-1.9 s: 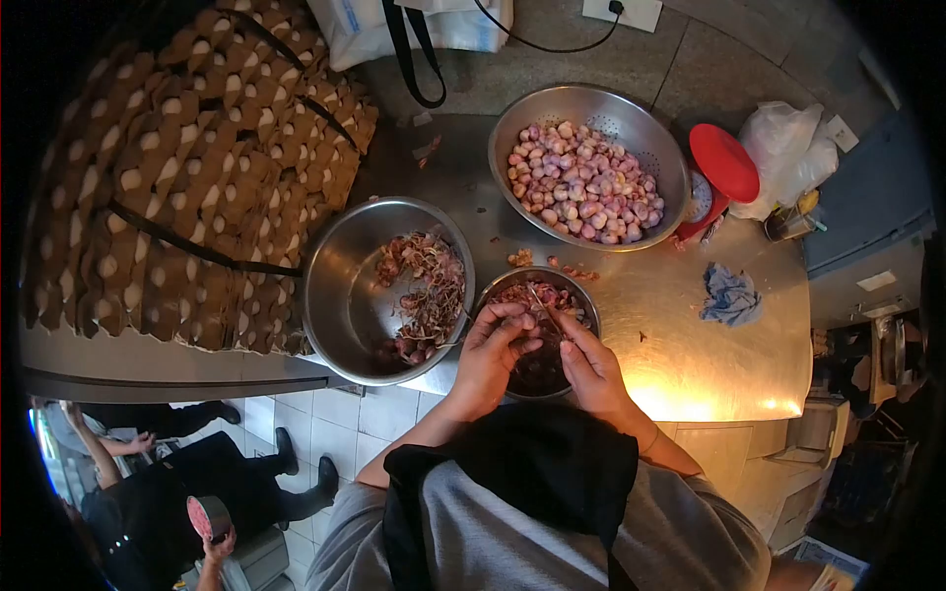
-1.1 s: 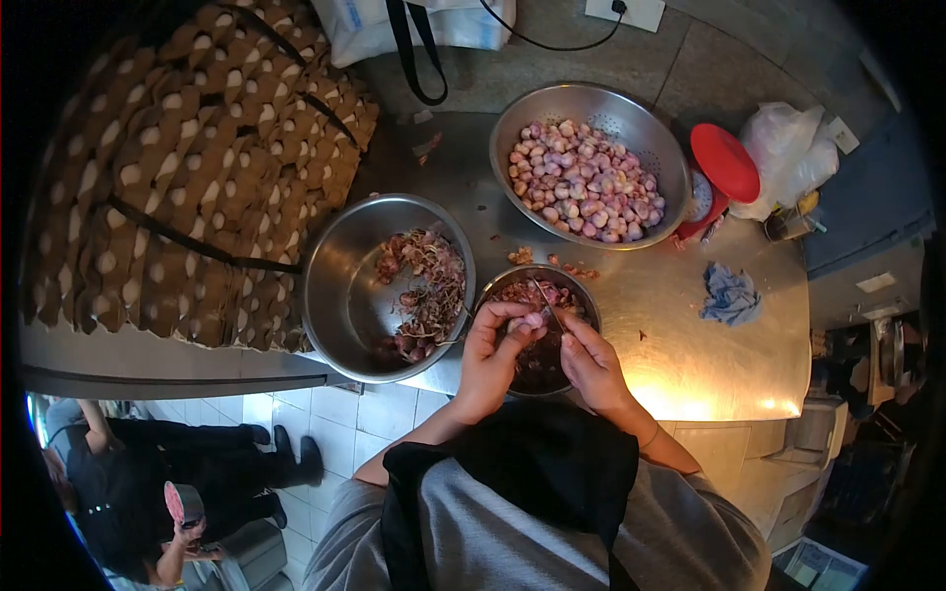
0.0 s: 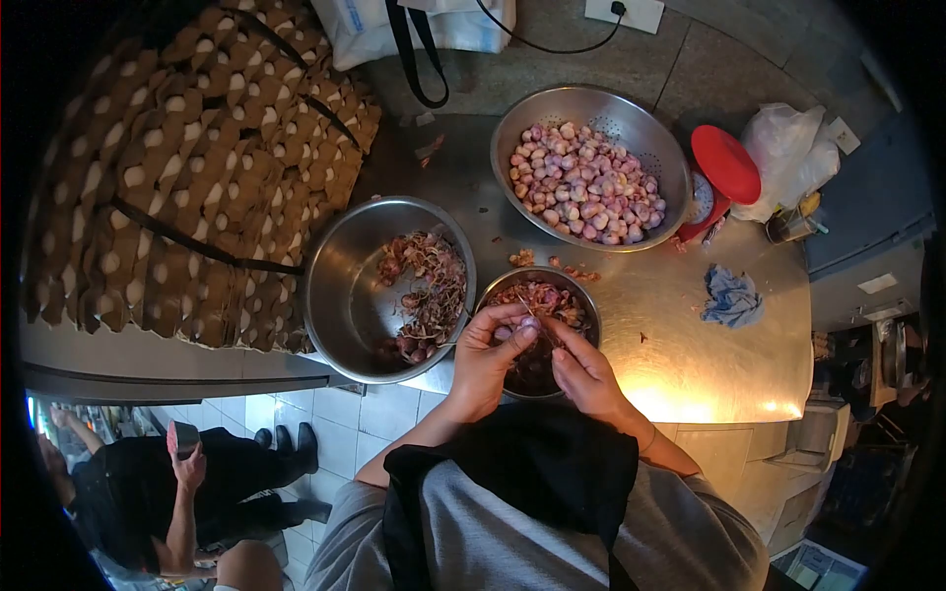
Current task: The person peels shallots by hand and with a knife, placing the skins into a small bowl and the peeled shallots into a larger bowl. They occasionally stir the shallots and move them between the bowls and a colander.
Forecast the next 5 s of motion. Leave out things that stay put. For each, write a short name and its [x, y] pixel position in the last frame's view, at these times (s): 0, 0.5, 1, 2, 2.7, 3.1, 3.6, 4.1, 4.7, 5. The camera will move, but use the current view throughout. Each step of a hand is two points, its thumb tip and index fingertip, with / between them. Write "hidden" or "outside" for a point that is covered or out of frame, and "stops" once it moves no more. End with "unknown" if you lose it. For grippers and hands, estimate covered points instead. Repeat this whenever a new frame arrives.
small paring knife: [537, 319] [540, 313] [535, 323] [555, 309] [601, 294] [559, 301] [576, 307] [556, 306] [556, 312] [543, 312]
small purple shallot: [529, 325] [528, 325] [528, 325] [537, 323] [551, 228] hidden hidden hidden hidden hidden
left hand: [531, 333]/[524, 309] [525, 329]/[529, 311] [525, 331]/[521, 312] [523, 323]/[531, 312] [550, 240]/[555, 224] [533, 313]/[539, 296] [537, 319]/[538, 301] [534, 314]/[535, 293] [538, 319]/[541, 304] [533, 317]/[537, 302]
right hand: [557, 353]/[543, 324] [563, 346]/[546, 320] [556, 360]/[543, 325] [572, 342]/[557, 313] [609, 330]/[603, 295] [573, 340]/[561, 303] [588, 338]/[576, 299] [574, 344]/[561, 311] [574, 349]/[561, 310] [569, 352]/[561, 317]

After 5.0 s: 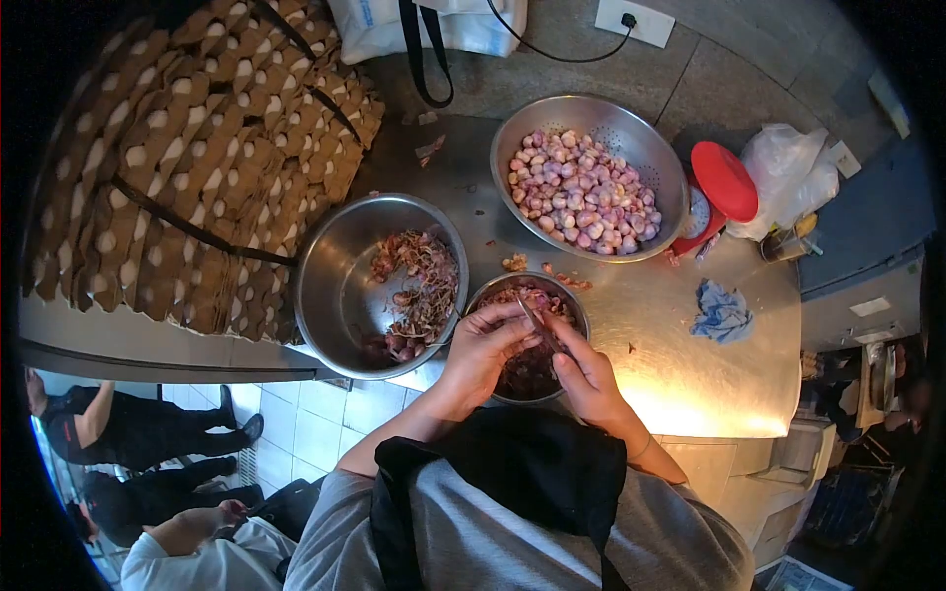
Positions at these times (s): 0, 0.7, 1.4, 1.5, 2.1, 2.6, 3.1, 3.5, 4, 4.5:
small paring knife: [534, 318] [558, 301] [545, 313] [547, 310] [549, 309] [547, 309] [555, 313] [551, 315] [557, 321] [539, 334]
left hand: [523, 321]/[528, 307] [527, 323]/[533, 301] [535, 327]/[520, 302] [535, 325]/[518, 302] [536, 327]/[518, 301] [536, 326]/[521, 300] [531, 323]/[527, 306] [524, 321]/[528, 308] [529, 326]/[524, 306] [533, 340]/[517, 321]
right hand: [557, 359]/[551, 323] [573, 343]/[566, 307] [561, 351]/[550, 318] [562, 351]/[551, 317] [565, 346]/[551, 317] [566, 352]/[551, 318] [575, 345]/[555, 319] [576, 345]/[553, 319] [566, 350]/[560, 318] [556, 369]/[542, 329]

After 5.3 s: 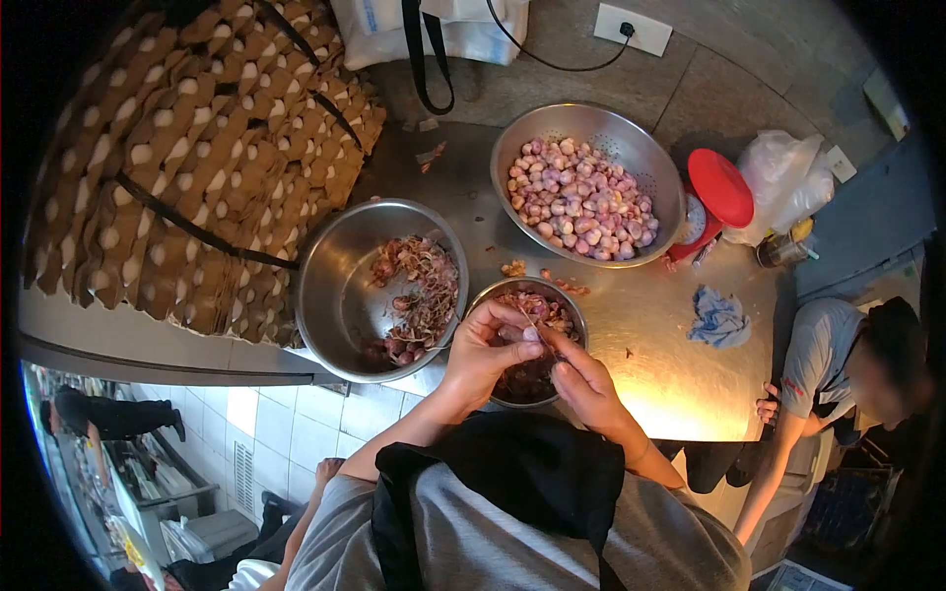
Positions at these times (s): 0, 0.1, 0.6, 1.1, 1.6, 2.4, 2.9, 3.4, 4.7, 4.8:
small paring knife: [537, 329] [536, 324] [534, 320] [533, 321] [548, 311] [559, 305] [558, 313] [543, 328] [504, 273] [505, 272]
left hand: [536, 349]/[520, 322] [535, 346]/[519, 311] [535, 342]/[513, 305] [532, 337]/[517, 311] [535, 341]/[515, 308] [536, 337]/[524, 298] [500, 203]/[498, 161] [398, 275]/[391, 243] [415, 280]/[408, 249] [417, 288]/[408, 250]
right hand: [560, 367]/[548, 333] [559, 363]/[551, 330] [558, 361]/[551, 324] [557, 362]/[554, 321] [565, 355]/[559, 314] [571, 338]/[562, 307] [567, 343]/[560, 315] [541, 348]/[542, 313] [516, 307]/[526, 268] [518, 308]/[528, 270]

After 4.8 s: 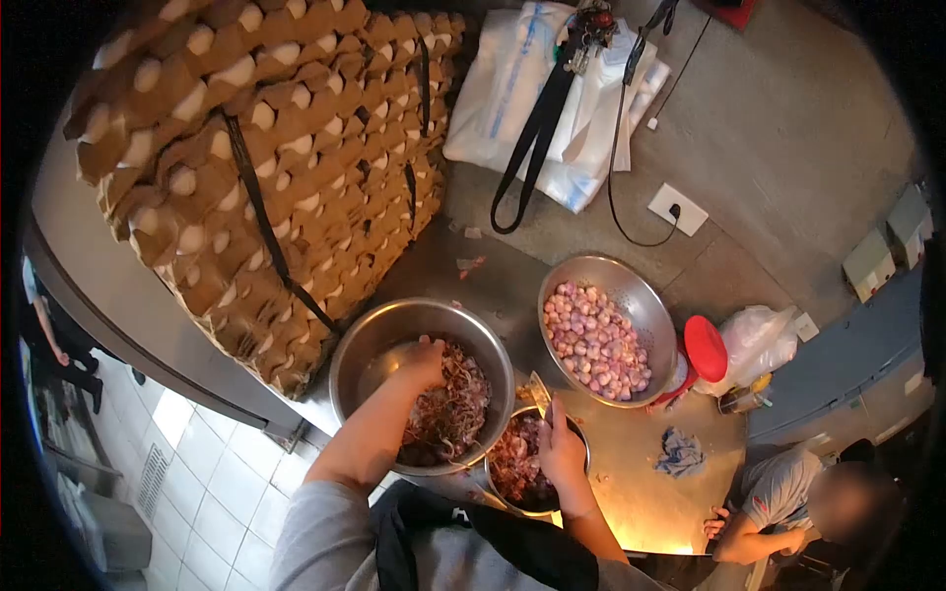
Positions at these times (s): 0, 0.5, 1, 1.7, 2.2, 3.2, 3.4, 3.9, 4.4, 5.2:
left hand: [440, 385]/[439, 348] [451, 404]/[469, 376] [461, 382]/[469, 375] [463, 374]/[461, 363] [467, 361]/[466, 352] [467, 363]/[469, 355] [466, 363]/[465, 356] [459, 365]/[462, 357] [456, 366]/[456, 361] [456, 372]/[461, 369]

